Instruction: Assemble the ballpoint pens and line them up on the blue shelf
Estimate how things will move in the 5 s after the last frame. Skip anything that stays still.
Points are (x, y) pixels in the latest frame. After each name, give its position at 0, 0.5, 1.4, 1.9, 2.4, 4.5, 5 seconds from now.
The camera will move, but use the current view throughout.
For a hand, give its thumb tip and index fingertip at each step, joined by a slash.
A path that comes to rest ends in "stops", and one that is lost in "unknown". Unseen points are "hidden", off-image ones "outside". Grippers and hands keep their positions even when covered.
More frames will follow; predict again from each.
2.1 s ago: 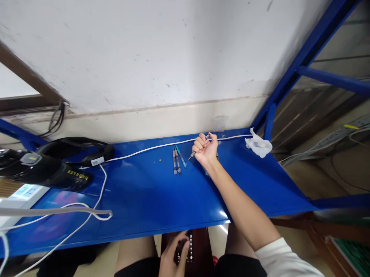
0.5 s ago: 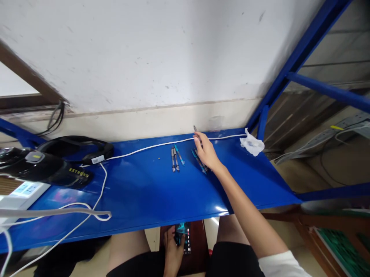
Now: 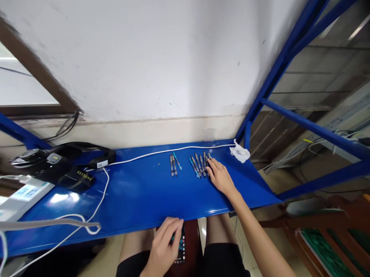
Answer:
grey ballpoint pen: (172, 165) (170, 165) (168, 163) (167, 161) (162, 161) (165, 159) (178, 180)
light blue ballpoint pen: (177, 162) (176, 163) (172, 166) (165, 166) stops
left hand: (178, 226)/(183, 222) (179, 165)/(180, 160) (168, 164)/(169, 163) (165, 160)/(171, 158) (160, 162)/(168, 162) (164, 156)/(167, 154) (179, 182)/(183, 181)
right hand: (207, 169)/(206, 159) (204, 171)/(207, 160) (186, 245)/(180, 231) unknown

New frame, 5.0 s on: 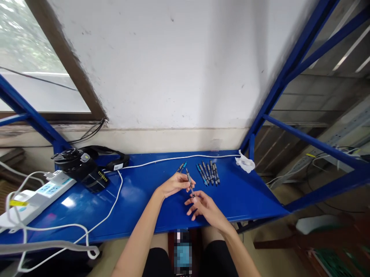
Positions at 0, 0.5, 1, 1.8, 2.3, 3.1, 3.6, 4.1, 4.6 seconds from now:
grey ballpoint pen: (190, 183) (191, 185) (193, 187) (202, 181) (201, 182) (190, 178) stops
left hand: (192, 185)/(194, 185) (187, 173)/(190, 172) (189, 179)/(193, 177) (192, 178)/(194, 175) (191, 177)/(193, 174) (187, 169)/(191, 170) (190, 174)/(193, 170) (192, 174)/(190, 172) (192, 175)/(190, 172)
right hand: (193, 197)/(191, 198) (194, 194)/(193, 204) (196, 194)/(196, 204) (217, 186)/(211, 182) (214, 187)/(211, 182) (192, 180)/(192, 190) unknown

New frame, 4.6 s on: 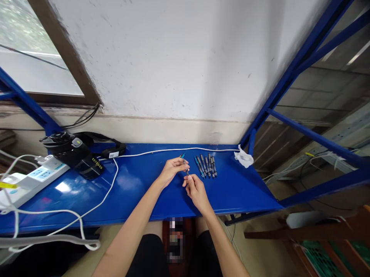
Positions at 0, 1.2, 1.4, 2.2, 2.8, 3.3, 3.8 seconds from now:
grey ballpoint pen: (187, 172) (187, 171) (187, 172) (184, 168) (184, 168) (185, 167) (183, 164)
left hand: (189, 167)/(188, 164) (188, 164)/(185, 163) (185, 161)/(182, 161) (176, 153)/(175, 152) (181, 156)/(180, 155) (183, 158)/(183, 157) (179, 155)/(179, 155)

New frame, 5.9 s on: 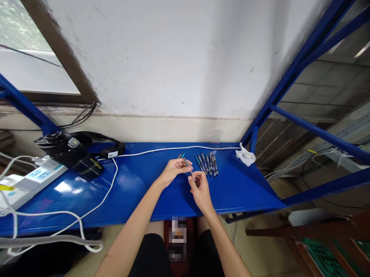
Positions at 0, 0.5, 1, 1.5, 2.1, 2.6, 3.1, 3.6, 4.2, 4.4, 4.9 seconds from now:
grey ballpoint pen: (190, 171) (189, 169) (190, 170) (189, 169) (189, 168) (198, 164) (218, 183) (220, 187) (219, 157) (211, 146) (216, 151)
left hand: (191, 169)/(191, 164) (189, 166)/(188, 160) (189, 166)/(188, 161) (189, 165)/(188, 161) (190, 167)/(190, 162) (186, 160)/(188, 160) (182, 163)/(185, 161) (179, 162)/(180, 159) (179, 163)/(180, 159) (179, 163)/(180, 159) (176, 155)/(176, 153)

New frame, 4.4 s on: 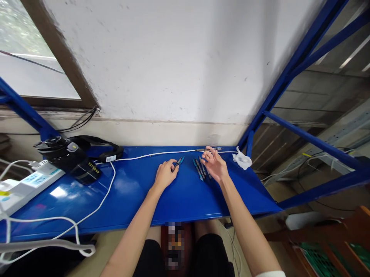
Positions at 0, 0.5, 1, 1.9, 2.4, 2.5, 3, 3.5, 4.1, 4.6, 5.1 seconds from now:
grey ballpoint pen: (207, 151) (212, 156) (215, 166) (219, 166) (216, 169) (216, 169) (219, 168) stops
grey ballpoint pen: (176, 163) (173, 156) (171, 155) (176, 155) (177, 156) (177, 158) (156, 189) (157, 190) (152, 201) (167, 219) (172, 186)
left hand: (177, 167)/(177, 163) (173, 159)/(173, 157) (170, 158)/(170, 154) (174, 161)/(177, 157) (175, 160)/(176, 157) (175, 162)/(176, 160) (156, 198)/(160, 197) (151, 198)/(159, 200) (156, 206)/(158, 205) (167, 221)/(168, 211) (165, 183)/(171, 180)
right hand: (215, 149)/(208, 149) (217, 150)/(215, 159) (227, 156)/(222, 167) (218, 169)/(218, 164) (217, 173)/(212, 165) (218, 172)/(213, 165) (218, 172)/(220, 162) unknown

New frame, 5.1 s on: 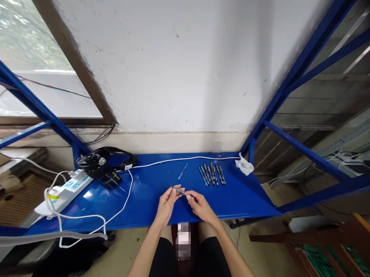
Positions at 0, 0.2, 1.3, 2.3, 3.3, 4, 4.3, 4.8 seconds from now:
left hand: (176, 189)/(180, 186) (176, 190)/(178, 186) (177, 191)/(178, 189) (177, 190)/(176, 194) (180, 194)/(178, 188) (179, 192)/(180, 192) (173, 189)/(173, 188) (174, 190)/(173, 189)
right hand: (188, 196)/(183, 198) (188, 196)/(184, 199) (189, 196)/(188, 203) (187, 199)/(184, 203) (189, 196)/(184, 200) (188, 196)/(188, 198) (189, 196)/(185, 194) (189, 195)/(186, 193)

